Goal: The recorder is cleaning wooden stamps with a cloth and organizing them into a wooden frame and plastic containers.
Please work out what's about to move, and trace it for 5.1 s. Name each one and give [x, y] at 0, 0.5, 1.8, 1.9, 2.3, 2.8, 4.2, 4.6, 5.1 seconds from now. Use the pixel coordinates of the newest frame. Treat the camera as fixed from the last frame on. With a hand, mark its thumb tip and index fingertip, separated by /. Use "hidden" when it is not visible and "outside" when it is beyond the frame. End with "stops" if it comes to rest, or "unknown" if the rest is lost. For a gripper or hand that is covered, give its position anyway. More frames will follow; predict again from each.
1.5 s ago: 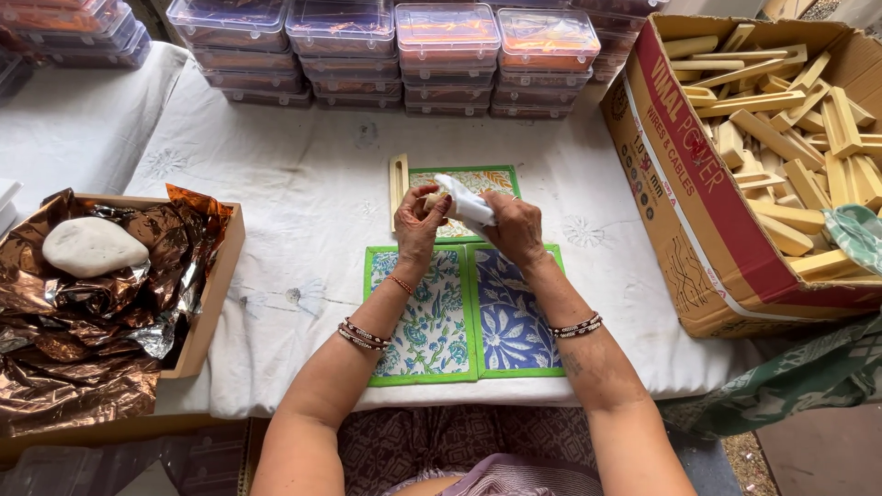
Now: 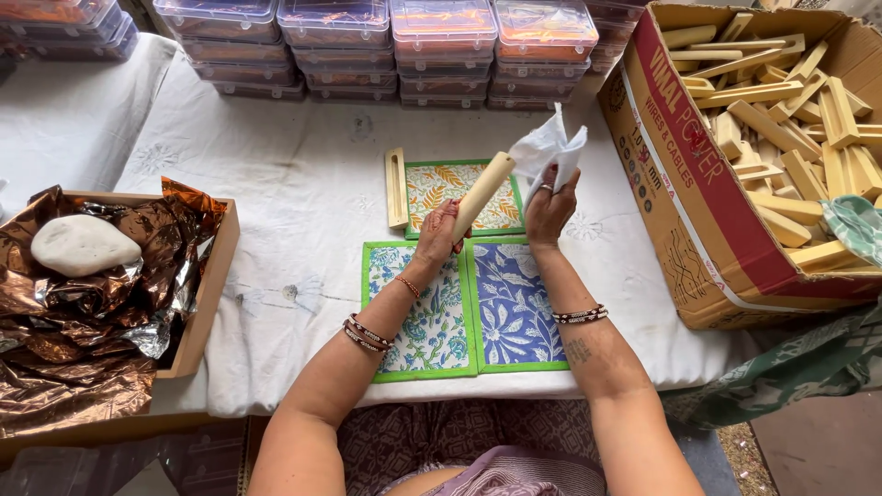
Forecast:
pale wooden stamp: [477, 197] [487, 211] [503, 164] [498, 168] [456, 192] [463, 209] [471, 200] [463, 185] [481, 175]
white cloth: [549, 149] [514, 159] [485, 169] [493, 171] [479, 199] [483, 190] [509, 172] [554, 172] [561, 188]
left hand: [459, 202]/[473, 213] [473, 208]/[480, 229] [482, 217]/[479, 192] [481, 214]/[473, 191] [446, 192]/[422, 174] [459, 201]/[444, 187] [446, 192]/[446, 178] [437, 189]/[435, 175] [444, 200]/[430, 173]
right hand: [542, 168]/[542, 165] [509, 178]/[514, 166] [490, 182]/[488, 173] [485, 186]/[495, 168] [474, 210]/[477, 191] [493, 199]/[492, 182] [499, 188]/[501, 171] [525, 192]/[538, 148] [482, 195]/[488, 165]

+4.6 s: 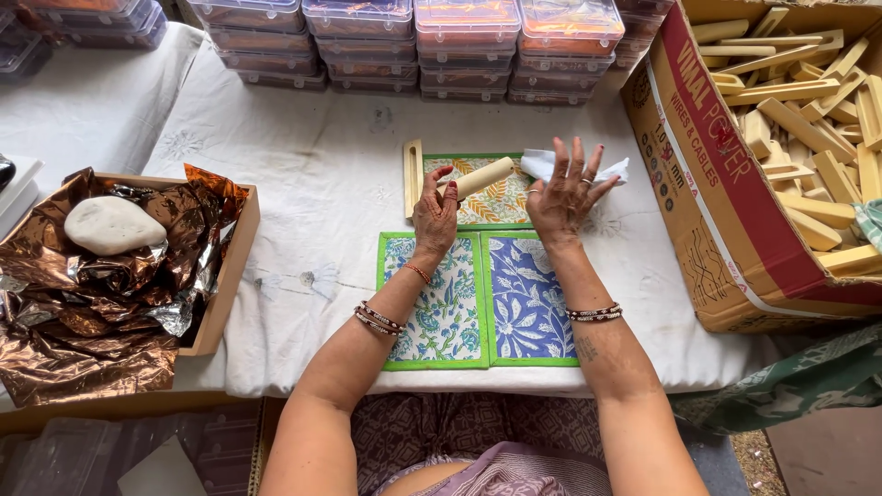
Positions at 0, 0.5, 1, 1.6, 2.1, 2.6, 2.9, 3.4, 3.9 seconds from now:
pale wooden stamp: [478, 179] [497, 170] [538, 151] [516, 159] [510, 171] [508, 177] [491, 189] [483, 200] [493, 204]
pale wooden stamp: [412, 178] [412, 178] [441, 175] [453, 176] [495, 169] [496, 177] [477, 185] [482, 193] [492, 197]
white cloth: [572, 168] [578, 184] [578, 184] [578, 184] [578, 184] [578, 184] [578, 184] [578, 184] [620, 190]
left hand: [452, 182]/[451, 168] [459, 194]/[446, 166] [423, 184]/[421, 159] [448, 209]/[442, 171] [476, 200]/[463, 164] [480, 200]/[485, 176] [482, 197]/[462, 156] [460, 200]/[464, 179] [453, 207]/[463, 186]
right hand: [541, 188]/[557, 143] [497, 190]/[505, 160] [521, 173]/[538, 153] [507, 182]/[522, 158] [497, 180]/[498, 172] [481, 198]/[495, 174] [483, 198]/[498, 173] [497, 205]/[498, 182] [518, 182]/[532, 163]

